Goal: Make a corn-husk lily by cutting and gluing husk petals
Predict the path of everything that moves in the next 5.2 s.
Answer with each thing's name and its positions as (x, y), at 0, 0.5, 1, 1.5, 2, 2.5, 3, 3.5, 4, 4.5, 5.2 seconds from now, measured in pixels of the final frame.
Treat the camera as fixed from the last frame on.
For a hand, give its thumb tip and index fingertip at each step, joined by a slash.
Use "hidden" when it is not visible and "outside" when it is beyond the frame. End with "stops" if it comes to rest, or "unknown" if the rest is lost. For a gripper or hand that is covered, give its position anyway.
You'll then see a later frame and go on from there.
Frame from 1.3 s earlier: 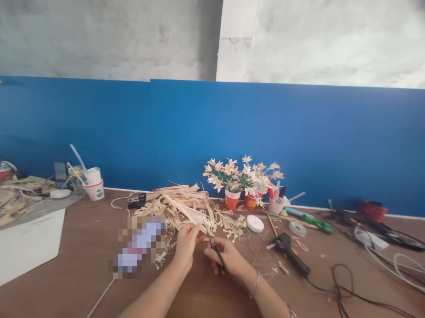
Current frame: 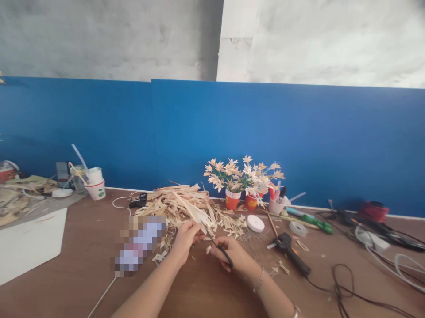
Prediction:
long pale corn husk: (195, 213) (193, 214) (194, 216) (197, 215) (194, 214) (189, 209) (189, 209) (188, 211) (187, 212) (185, 212) (183, 214)
black-handled scissors: (216, 245) (216, 246) (217, 249) (216, 252) (216, 253) (216, 257) (216, 259) (217, 257) (217, 252) (216, 251) (213, 250)
left hand: (204, 224)/(203, 229) (197, 222)/(196, 227) (195, 223)/(196, 226) (198, 224)/(194, 230) (200, 225)/(198, 230) (195, 219)/(191, 228) (196, 220)/(192, 229) (196, 219)/(194, 227) (196, 218)/(195, 220) (194, 217)/(193, 220) (194, 218)/(191, 223)
right hand: (207, 251)/(214, 255) (207, 254)/(215, 256) (208, 255)/(211, 258) (210, 261)/(214, 263) (211, 263)/(216, 264) (210, 265)/(214, 267) (211, 265)/(213, 268) (212, 263)/(215, 267) (210, 260)/(216, 264) (210, 257)/(212, 261) (207, 257)/(210, 260)

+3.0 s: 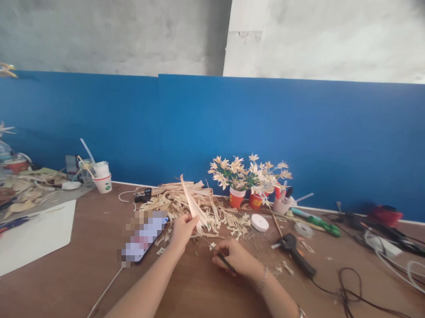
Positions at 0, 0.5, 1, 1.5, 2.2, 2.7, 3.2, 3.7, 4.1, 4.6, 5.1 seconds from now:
long pale corn husk: (193, 206) (192, 207) (191, 209) (189, 208) (187, 210) (185, 211) (184, 213) (185, 211) (195, 209) (202, 212) (203, 213)
black-handled scissors: (219, 255) (221, 253) (220, 249) (219, 248) (217, 247) (216, 246) (215, 247) (216, 248) (224, 247) (226, 250) (227, 250)
left hand: (200, 217)/(196, 225) (200, 216)/(198, 223) (200, 214)/(198, 217) (198, 214)/(197, 217) (198, 214)/(195, 219) (197, 214)/(194, 220) (196, 215)/(193, 220) (197, 214)/(194, 221) (202, 218)/(199, 223) (207, 222)/(203, 229) (209, 224)/(205, 229)
right hand: (214, 261)/(216, 264) (215, 259)/(218, 263) (214, 257)/(219, 261) (213, 254)/(215, 257) (210, 253)/(213, 257) (211, 254)/(213, 257) (207, 255)/(212, 257) (211, 256)/(214, 258) (220, 256)/(224, 260) (223, 260)/(226, 263) (224, 261)/(227, 264)

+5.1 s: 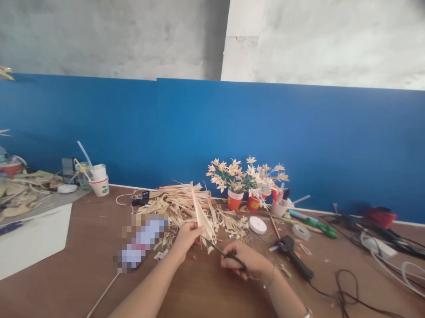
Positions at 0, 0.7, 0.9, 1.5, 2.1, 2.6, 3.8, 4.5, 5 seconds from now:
long pale corn husk: (201, 216) (188, 206) (190, 210) (191, 213) stops
black-handled scissors: (224, 254) (231, 239) (228, 236) (231, 238) (226, 237) (226, 226) stops
left hand: (207, 227)/(203, 233) (194, 220)/(190, 214) (192, 223)/(188, 210) (206, 247)/(209, 250) (208, 242)/(212, 240) (209, 243)/(215, 240) (210, 238)/(210, 245) (210, 239)/(212, 242) (209, 240)/(210, 247)
right hand: (222, 264)/(225, 268) (223, 243)/(228, 241) (225, 242)/(229, 241) (223, 248)/(227, 235) (227, 247)/(222, 238) (219, 240)/(219, 244) (220, 242)/(218, 245) (219, 242)/(216, 245) (218, 245)/(216, 247)

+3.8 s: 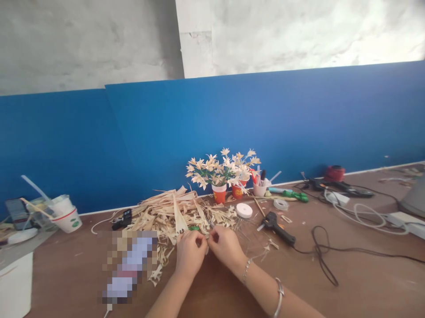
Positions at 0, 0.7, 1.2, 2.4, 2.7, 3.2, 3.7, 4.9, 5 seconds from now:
small corn-husk petal: (207, 237) (206, 236) (206, 237) (205, 240) (206, 246) (206, 252) (206, 252) (206, 237) (206, 237)
left hand: (202, 238)/(204, 244) (203, 239)/(205, 241) (203, 240)/(204, 246) (201, 245)/(202, 247) (203, 252)/(206, 254) (200, 254)/(205, 254) (200, 253)/(205, 254) (202, 243)/(205, 251) (202, 242)/(205, 251)
right hand: (214, 238)/(212, 242) (212, 238)/(210, 243) (212, 242)/(211, 245) (212, 238)/(210, 244) (213, 241)/(209, 246) (215, 253)/(209, 251) (214, 251)/(209, 252) (212, 242)/(211, 246) (214, 241)/(212, 244)

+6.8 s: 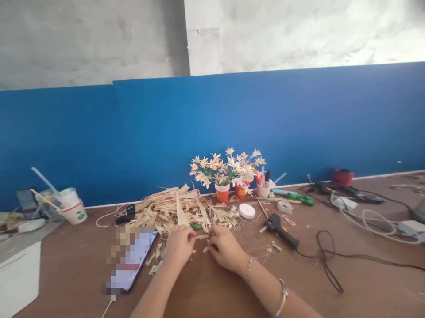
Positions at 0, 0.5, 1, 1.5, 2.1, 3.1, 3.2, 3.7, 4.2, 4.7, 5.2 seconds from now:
left hand: (191, 238)/(194, 238) (190, 249)/(194, 249) (189, 247)/(193, 243) (190, 242)/(194, 246) (203, 234)/(205, 233) (203, 238)/(206, 240) (203, 239)/(205, 243) (202, 240)/(204, 246) (201, 236)/(202, 242) (203, 240)/(206, 242) (202, 236)/(204, 239)
right hand: (213, 247)/(210, 251) (221, 248)/(213, 239) (217, 246)/(210, 244) (218, 241)/(208, 232) (210, 238)/(208, 241) (211, 237)/(208, 239) (211, 237)/(209, 240) (212, 239)/(212, 243) (214, 233)/(211, 231) (211, 239)/(210, 242) (213, 236)/(212, 240)

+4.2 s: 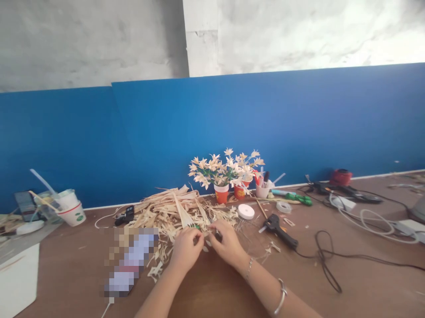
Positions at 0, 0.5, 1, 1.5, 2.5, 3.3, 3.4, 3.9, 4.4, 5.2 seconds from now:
long pale corn husk: (185, 216) (185, 216) (185, 216) (185, 216) (185, 216) (185, 216) (185, 216) (185, 216) (178, 210) (163, 225)
black-handled scissors: (213, 220) (213, 220) (213, 220) (213, 220) (213, 220) (213, 220) (213, 220) (216, 229) (221, 228) (210, 236)
left hand: (200, 236)/(202, 243) (202, 240)/(205, 243) (201, 236)/(203, 240) (202, 238)/(204, 243) (202, 237)/(204, 243) (183, 228)/(186, 233) (179, 226)/(181, 234) (184, 227)/(188, 223) (175, 220)/(173, 218) (184, 220)/(180, 217)
right hand: (214, 234)/(210, 232) (211, 239)/(210, 243) (213, 237)/(212, 241) (210, 237)/(208, 239) (213, 237)/(212, 242) (215, 236)/(213, 241) (213, 239)/(211, 245) (222, 238)/(224, 233) (229, 236)/(225, 229) (206, 242)/(207, 236)

